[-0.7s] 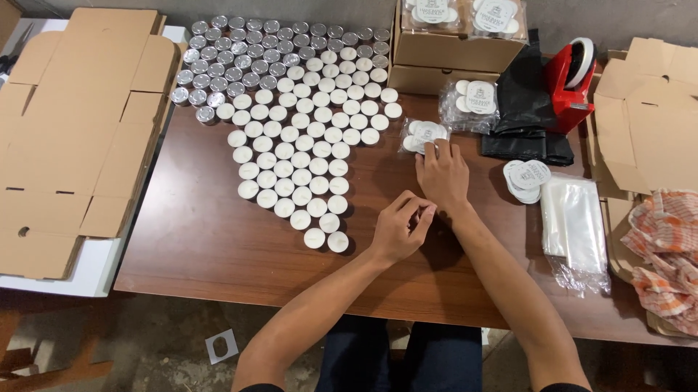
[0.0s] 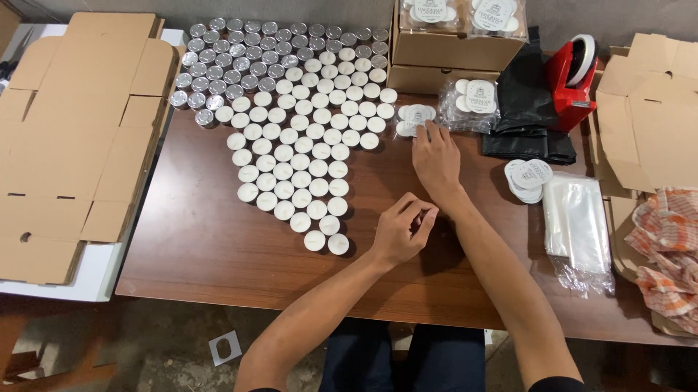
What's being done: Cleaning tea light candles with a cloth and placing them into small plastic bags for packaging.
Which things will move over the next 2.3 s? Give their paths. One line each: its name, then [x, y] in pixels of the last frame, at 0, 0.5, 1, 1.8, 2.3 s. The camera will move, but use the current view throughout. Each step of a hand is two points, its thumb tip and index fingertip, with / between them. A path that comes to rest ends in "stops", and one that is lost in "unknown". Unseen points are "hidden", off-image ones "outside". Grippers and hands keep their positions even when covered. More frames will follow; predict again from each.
right hand: [416, 139]/[421, 129] [419, 132]/[424, 133] [416, 130]/[423, 122] [407, 147]/[414, 129] [435, 219]/[436, 205]

